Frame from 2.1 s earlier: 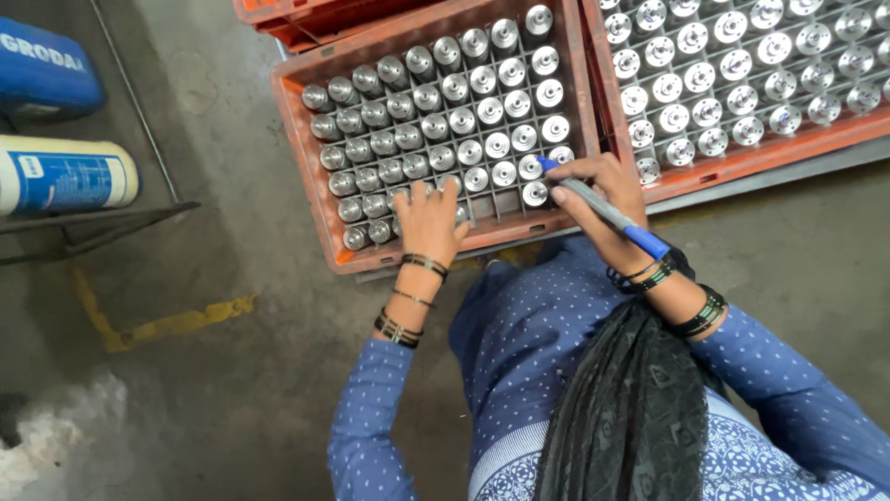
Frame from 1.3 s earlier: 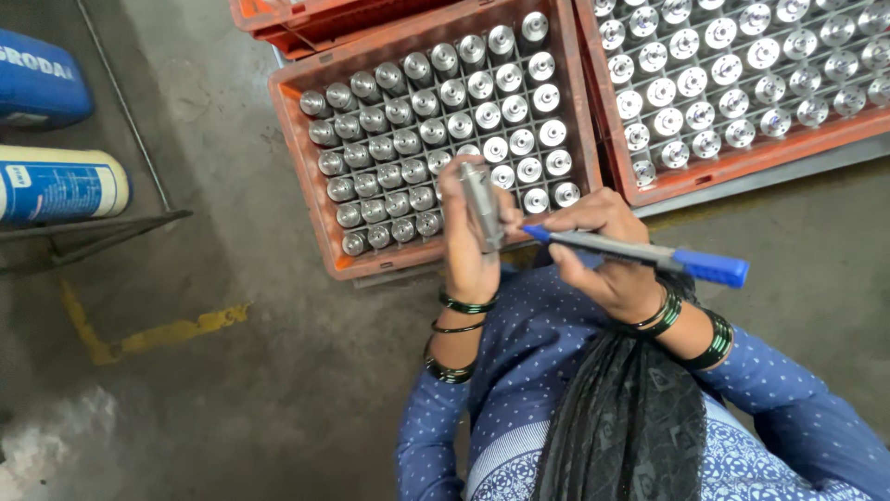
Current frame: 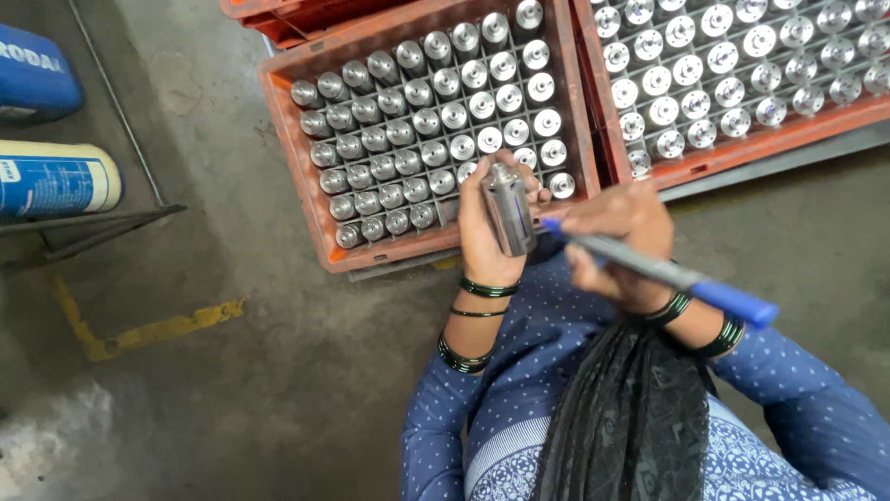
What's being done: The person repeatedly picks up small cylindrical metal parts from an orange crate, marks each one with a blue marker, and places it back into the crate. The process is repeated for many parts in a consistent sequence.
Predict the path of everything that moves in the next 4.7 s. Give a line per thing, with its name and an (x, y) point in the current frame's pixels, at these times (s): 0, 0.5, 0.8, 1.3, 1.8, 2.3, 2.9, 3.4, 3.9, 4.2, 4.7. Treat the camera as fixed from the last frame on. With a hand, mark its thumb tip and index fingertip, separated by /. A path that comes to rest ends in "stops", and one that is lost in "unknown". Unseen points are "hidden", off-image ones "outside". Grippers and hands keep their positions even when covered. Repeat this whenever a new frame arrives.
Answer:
blue and grey permanent marker: (658, 271) (763, 151) (777, 149) (716, 156) (690, 161) (639, 267) (624, 269) (608, 265) (659, 210) (643, 197) (660, 205)
shiny metal cylinder: (509, 210) (520, 188) (506, 186) (496, 197) stops
shiny metal cylinder: (421, 216) (421, 216) (421, 216) (423, 222) (429, 216) (490, 205) (506, 214) (489, 203) (471, 200) stops
shiny metal cylinder: (396, 223) (396, 223) (396, 223) (396, 223) (396, 223) (396, 223) (396, 223) (396, 223) (401, 222) (402, 221) (431, 219)
left hand: (476, 162)/(514, 163) (492, 165)/(522, 144) (524, 193)/(512, 164) (443, 230)/(410, 200) (409, 218)/(390, 197) (459, 168)/(488, 155) (471, 164)/(509, 163) (474, 174)/(481, 163) (443, 215)/(409, 198) (423, 222)/(395, 194) (399, 193)/(444, 167)
right hand: (565, 244)/(573, 229) (673, 136)/(690, 125) (687, 128)/(702, 125) (632, 144)/(650, 133) (606, 157)/(620, 142) (551, 244)/(562, 227) (548, 237)/(553, 219) (541, 237)/(542, 224) (570, 196)/(583, 176) (558, 193)/(570, 172) (567, 199)/(581, 177)

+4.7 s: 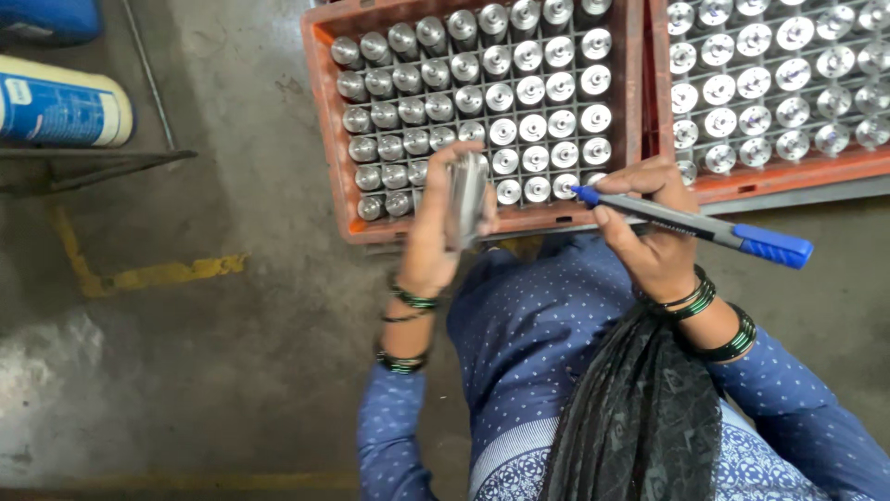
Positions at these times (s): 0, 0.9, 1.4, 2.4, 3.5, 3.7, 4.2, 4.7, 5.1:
blue and grey permanent marker: (691, 225) (638, 269) (619, 270) (652, 206) (654, 228) (656, 269) (652, 284) (635, 273) (682, 235)
shiny metal cylinder: (466, 199) (525, 212) (523, 202) (480, 197) hidden hidden hidden hidden (474, 192)
shiny metal cylinder: (398, 205) (398, 205) (398, 205) (398, 205) (455, 199) (503, 194) (507, 203) (511, 205) (437, 181)
left hand: (431, 169)/(479, 152) (496, 162)/(528, 166) (498, 161)/(513, 164) (492, 204)/(470, 183) (410, 165)/(451, 145) (478, 148)/(495, 141) (490, 151)/(524, 147) (483, 148)/(523, 152) (460, 180)/(430, 163)
right hand: (597, 205)/(616, 185) (560, 233)/(564, 217) (555, 241)/(561, 230) (571, 200)/(583, 182) (567, 219)/(577, 198) (562, 239)/(577, 221) (550, 235)/(567, 219) (556, 230)/(568, 214) (589, 210)/(607, 195)

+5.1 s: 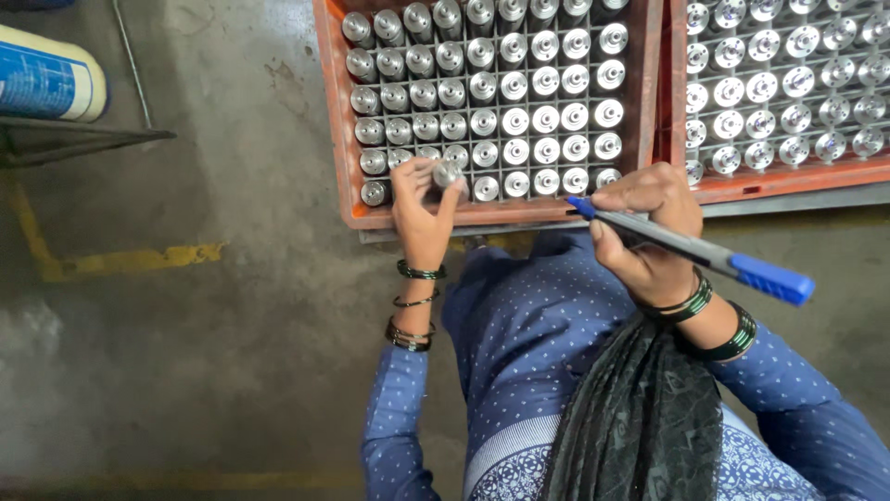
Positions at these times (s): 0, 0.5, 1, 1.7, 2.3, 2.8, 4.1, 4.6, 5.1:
blue and grey permanent marker: (688, 248) (668, 224) (668, 222) (634, 263) (622, 274) (680, 237) outside outside outside
shiny metal cylinder: (448, 177) (474, 193) stops
shiny metal cylinder: (374, 192) (378, 192) (352, 171) (515, 195) (517, 189) (458, 170) (521, 171) stops
shiny metal cylinder: hidden hidden hidden hidden hidden hidden (798, 70) (888, 86) outside
left hand: (462, 180)/(433, 161) (391, 200)/(367, 169) (345, 201)/(308, 182) (497, 162)/(512, 151) (481, 146)/(510, 146) (469, 165)/(439, 148) (789, 34)/(846, 15) outside outside
right hand: (595, 217)/(614, 203) (580, 211)/(597, 192) (581, 211)/(597, 192) (558, 219)/(566, 204) (548, 231)/(555, 217) (592, 208)/(611, 190) outside outside outside

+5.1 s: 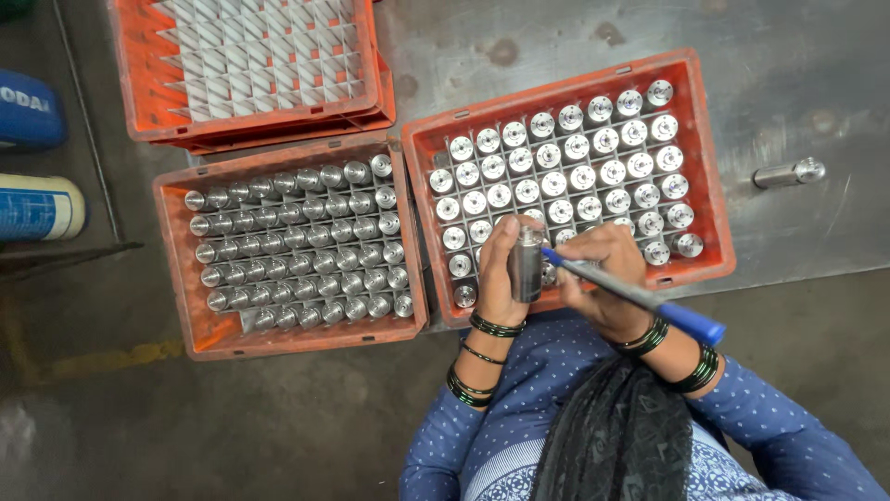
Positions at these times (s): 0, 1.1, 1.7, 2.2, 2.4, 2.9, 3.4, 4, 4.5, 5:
blue and grey permanent marker: (631, 295) (586, 254) (470, 162) (566, 263) (600, 243) (595, 268) (579, 241) (502, 151) (593, 242) (597, 265)
shiny metal cylinder: (526, 264) (492, 229) (437, 158) stops
shiny metal cylinder: (462, 147) (462, 147) (455, 150) (485, 232) (498, 236) (497, 228) (486, 195) (461, 146) stops
shiny metal cylinder: (488, 141) (488, 141) (488, 141) (488, 141) (488, 141) (488, 141) (488, 141) (488, 142) (491, 213) (500, 218)
left hand: (505, 222)/(534, 226) (471, 197)/(477, 193) (419, 174)/(402, 158) (455, 196)/(482, 200) (473, 200)/(493, 198) (466, 189)/(496, 190) (466, 165)/(471, 162) (457, 160)/(440, 149) (464, 177)/(493, 182) (474, 182)/(497, 183)
right hand: (557, 263)/(568, 249) (519, 248)/(522, 228) (446, 169)/(450, 139) (516, 246)/(524, 208) (529, 239)/(530, 219) (528, 249)/(531, 230) (520, 225)/(521, 209) (477, 157)/(488, 126) (546, 226)/(562, 187) (531, 241)/(538, 226)

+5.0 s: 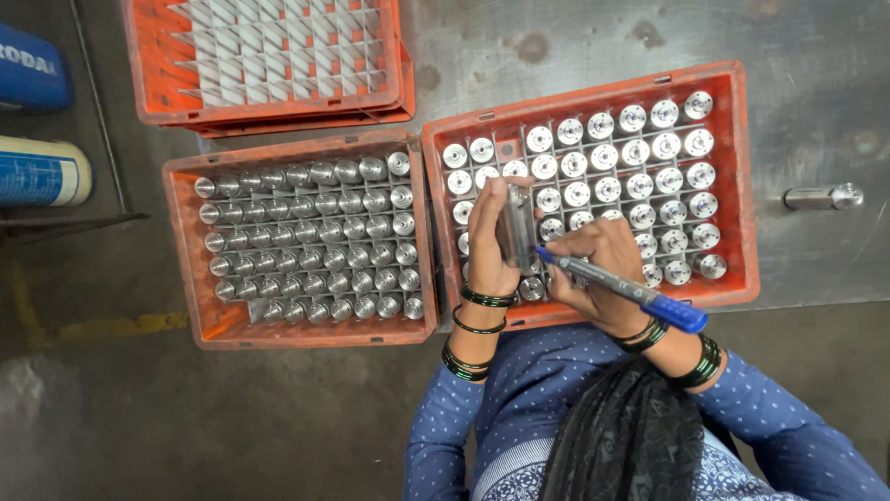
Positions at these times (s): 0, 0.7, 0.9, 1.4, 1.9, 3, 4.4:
blue and grey permanent marker: (620, 287) (607, 273) (614, 170) (561, 151) (633, 252) (632, 261) (648, 266)
shiny metal cylinder: (519, 227) (514, 207) (516, 145) stops
shiny metal cylinder: (540, 139) (540, 139) (540, 139) (543, 140) (530, 204) (540, 202) (549, 144)
shiny metal cylinder: (570, 132) (570, 132) (570, 132) (570, 132) (570, 132) (570, 132) (538, 215)
left hand: (494, 188)/(518, 189) (493, 171)/(508, 173) (530, 154)/(503, 137) (523, 153)/(505, 124) (496, 164)/(527, 168) (509, 156)/(533, 166) (522, 176)/(548, 178)
right hand: (551, 255)/(560, 240) (544, 247)/(553, 227) (570, 154)/(584, 138) (526, 154)/(549, 125) (578, 228)/(608, 188) (565, 226)/(575, 209) (576, 235)/(595, 211)

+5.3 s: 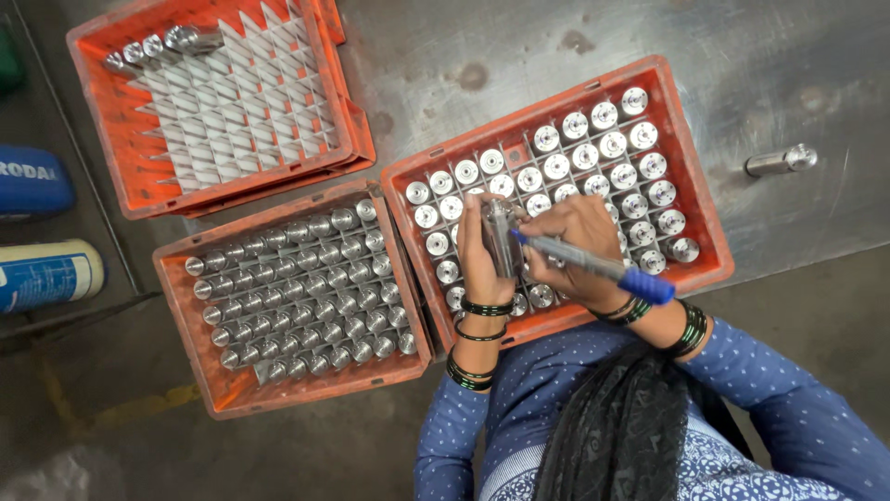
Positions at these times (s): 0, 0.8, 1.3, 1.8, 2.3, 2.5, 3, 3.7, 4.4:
blue and grey permanent marker: (591, 263) (557, 151) (630, 265) (639, 257) (625, 255) (625, 264) (663, 145) (611, 146) (652, 271)
shiny metal cylinder: (501, 238) (522, 150) stops
shiny metal cylinder: (547, 138) (547, 141) (527, 210) (516, 221) (521, 222) (523, 217) (553, 135) (557, 126) (560, 135)
shiny metal cylinder: (574, 125) (574, 125) (574, 125) (574, 125) (574, 125) (574, 125) (574, 125) (586, 131) (535, 226)
left hand: (466, 203)/(494, 204) (524, 146)/(503, 133) (493, 166)/(534, 172) (474, 180)/(521, 181) (481, 179)/(518, 180) (488, 176)/(518, 176) (569, 143)/(545, 118) (562, 142)/(541, 113) (521, 188)/(529, 184)
right hand: (528, 251)/(533, 236) (533, 152)/(547, 121) (578, 247)/(592, 202) (552, 233)/(560, 213) (550, 233)/(557, 215) (551, 242)/(556, 224) (628, 108)/(642, 87) (572, 152)/(592, 115) (569, 245)/(581, 224)

